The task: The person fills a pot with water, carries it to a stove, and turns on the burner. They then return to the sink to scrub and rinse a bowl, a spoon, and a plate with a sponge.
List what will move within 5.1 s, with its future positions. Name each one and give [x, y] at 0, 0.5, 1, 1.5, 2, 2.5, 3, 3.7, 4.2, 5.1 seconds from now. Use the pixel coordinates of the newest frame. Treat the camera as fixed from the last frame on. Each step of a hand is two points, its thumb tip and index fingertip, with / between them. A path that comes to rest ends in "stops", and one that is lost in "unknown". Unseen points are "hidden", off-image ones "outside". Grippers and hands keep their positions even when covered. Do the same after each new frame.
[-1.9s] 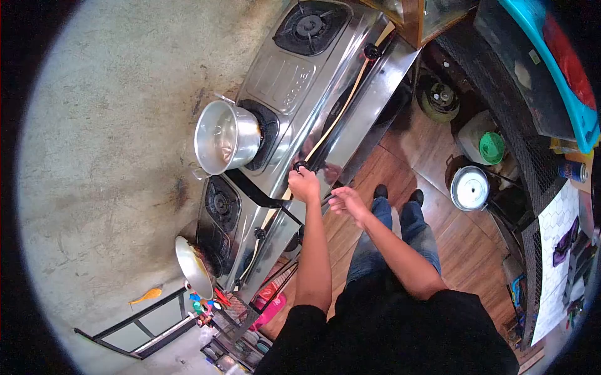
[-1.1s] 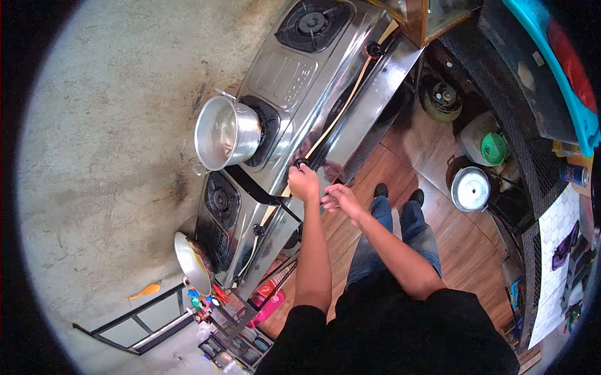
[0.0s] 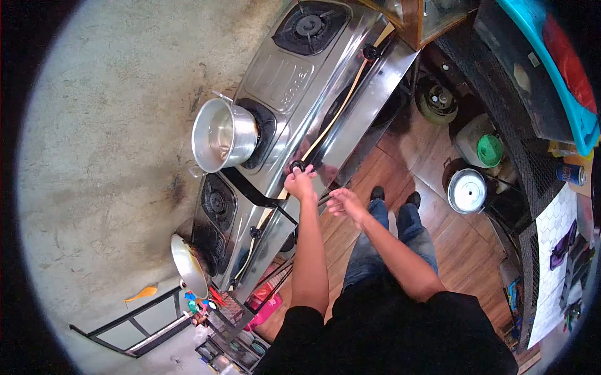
left hand: [297, 166]/[302, 169] [298, 167]/[300, 173] [277, 190]/[279, 189] [289, 182]/[296, 178] [291, 185]/[294, 179] [291, 185]/[300, 179] [284, 186]/[298, 180] [302, 193]/[310, 191] [360, 217]/[360, 224] [467, 368]/[480, 358]
right hand: [336, 192]/[331, 194] [342, 195]/[337, 197] [300, 174]/[302, 170] [301, 178]/[300, 171] [297, 179]/[299, 170] [300, 179]/[298, 171] [301, 181]/[299, 169] [301, 176]/[297, 169] [404, 228]/[410, 226] [444, 373]/[447, 368]

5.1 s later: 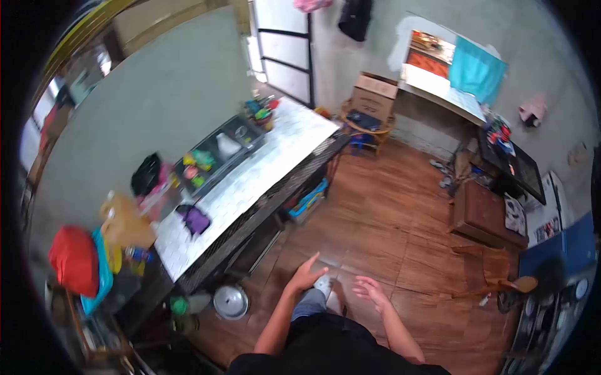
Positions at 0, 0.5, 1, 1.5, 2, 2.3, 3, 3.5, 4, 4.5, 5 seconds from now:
deep stainless steel bowl: hidden hidden hidden [180, 67] [180, 67] [180, 67] [180, 67] [180, 67] [179, 67] [170, 72] [158, 71]
pink sponge: hidden hidden hidden hidden hidden hidden hidden [180, 60] [179, 67] [169, 71] [160, 73]
left hand: [325, 269]/[315, 252] [369, 159]/[365, 157] [364, 102]/[361, 104] [317, 70]/[315, 72] [270, 56]/[269, 59] [248, 56]/[246, 59] [202, 55]/[201, 58] [182, 64]/[182, 66] [169, 72]/[171, 75] [169, 78]/[167, 81] [156, 75]/[152, 75]
right hand: [361, 283]/[359, 278] [414, 180]/[409, 181] [374, 101]/[370, 103] [329, 69]/[326, 73] [288, 55]/[286, 57] [258, 48]/[257, 50] [217, 54]/[216, 56] [190, 61]/[188, 59] [182, 69]/[182, 69] [174, 72]/[174, 72] [161, 75]/[161, 76]

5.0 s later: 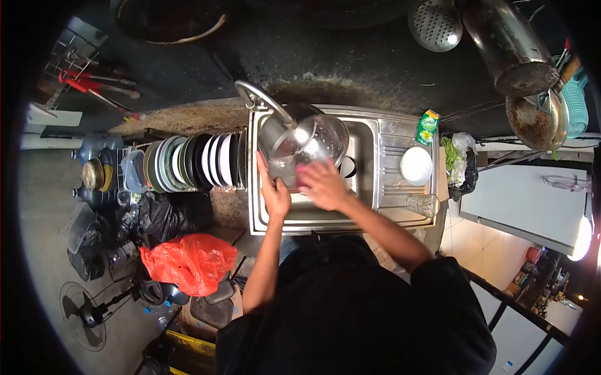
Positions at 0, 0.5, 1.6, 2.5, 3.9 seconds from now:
deep stainless steel bowl: [302, 145] [311, 150] [320, 164] [317, 174] [317, 164]
pink sponge: [306, 175] [292, 177] [321, 195] [296, 197] [330, 185]
left hand: [278, 181]/[257, 152] [281, 181]/[266, 154] [286, 178]/[278, 153] [284, 191]/[273, 170] [297, 192]/[274, 169]
right hand: [306, 186]/[303, 169] [309, 193]/[302, 172] [326, 199]/[321, 193] [307, 235]/[301, 191] [337, 196]/[329, 189]

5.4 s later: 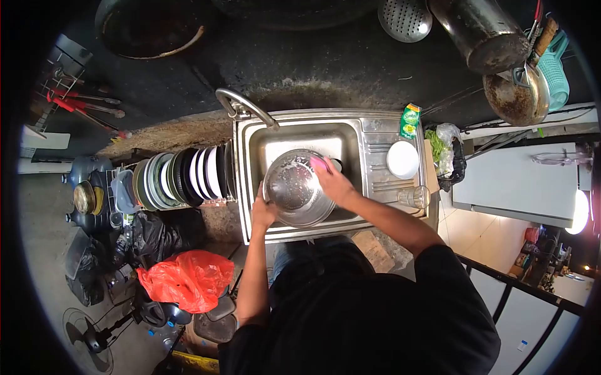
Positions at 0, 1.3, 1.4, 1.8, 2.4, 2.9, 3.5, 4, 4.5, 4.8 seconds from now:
deep stainless steel bowl: [300, 187] [300, 167] [301, 166] [309, 171] [317, 161] [312, 159] [289, 174] [294, 180] [318, 147] [324, 148]
pink sponge: [318, 164] [400, 162] stops
left hand: [269, 203]/[261, 183] [281, 189]/[278, 190] [275, 174]/[270, 177] [274, 172]/[271, 177] [279, 155]/[275, 157] [248, 112]/[241, 111] [248, 165]/[260, 163] [258, 175]/[264, 173] [288, 193]/[282, 194] [283, 200]/[279, 196]
right hand: [326, 188]/[314, 177] [332, 178]/[339, 147] [332, 179]/[339, 145] [337, 185]/[344, 150] [345, 184]/[356, 148] [345, 180]/[356, 149] [325, 183]/[323, 165] [328, 184]/[331, 167] [349, 167]/[356, 146] [354, 166]/[357, 144]

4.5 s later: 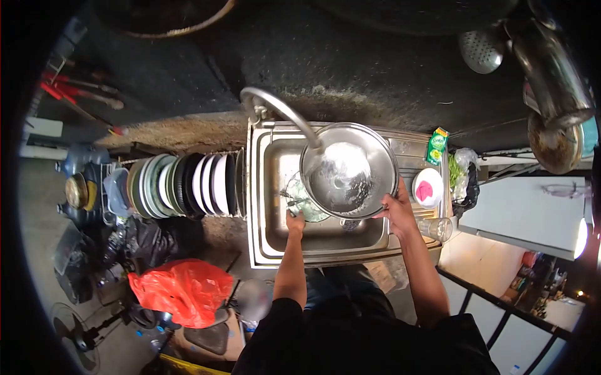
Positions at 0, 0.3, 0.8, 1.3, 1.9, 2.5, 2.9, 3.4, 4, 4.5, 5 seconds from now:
deep stainless steel bowl: [348, 171] [355, 172] [372, 173] [375, 177] [368, 177] [331, 184] [312, 195] [309, 209] [303, 194] [321, 187] [310, 186]
green patterned plate: [306, 198] [309, 201] [303, 218] [297, 201] [299, 183] [321, 167] stops
metal spoon: [298, 200] [301, 205] [308, 199] [318, 194] [318, 194] hidden hidden hidden hidden hidden hidden
left hand: [300, 211]/[293, 210] [294, 217]/[290, 213] [294, 228]/[289, 224] [294, 221]/[290, 218] [287, 200]/[282, 195] [286, 196]/[282, 190] [294, 224]/[280, 206] [284, 240]/[267, 209] [291, 226]/[279, 212] [303, 218]/[296, 207] [287, 216]/[271, 197]
right hand: [382, 197]/[390, 173] [388, 196]/[392, 172] [404, 199]/[406, 177] [404, 204]/[410, 181] [396, 203]/[408, 177] [367, 203]/[377, 176] [347, 211]/[354, 188] [303, 230]/[298, 213] [302, 191]/[303, 179] [302, 187]/[305, 170] [307, 221]/[303, 218]

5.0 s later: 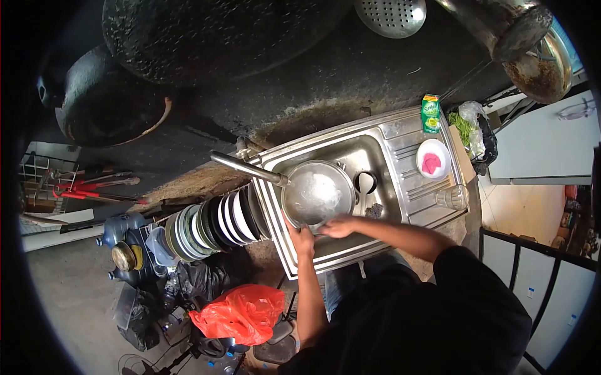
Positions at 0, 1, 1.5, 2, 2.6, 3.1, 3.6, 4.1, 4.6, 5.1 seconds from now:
deep stainless steel bowl: [317, 196] [316, 194] [316, 199] [338, 199] [350, 203] [345, 194] [333, 218] [313, 212] [322, 199] [329, 189]
left hand: [304, 228]/[287, 215] [304, 229]/[283, 218] [308, 234]/[290, 221] [334, 229]/[325, 218] [333, 216]/[314, 198] [328, 211]/[319, 196] [314, 231]/[308, 220] [337, 232]/[315, 203] [329, 244]/[348, 218] [317, 231]/[311, 210]
right hand: [323, 228]/[321, 225] [332, 228]/[324, 225] [360, 207]/[349, 182] [360, 217]/[377, 184] [377, 213]/[387, 181] [376, 206]/[376, 172] [363, 202]/[351, 182] [330, 205]/[325, 200] [323, 205]/[317, 204] [344, 177]/[337, 175]

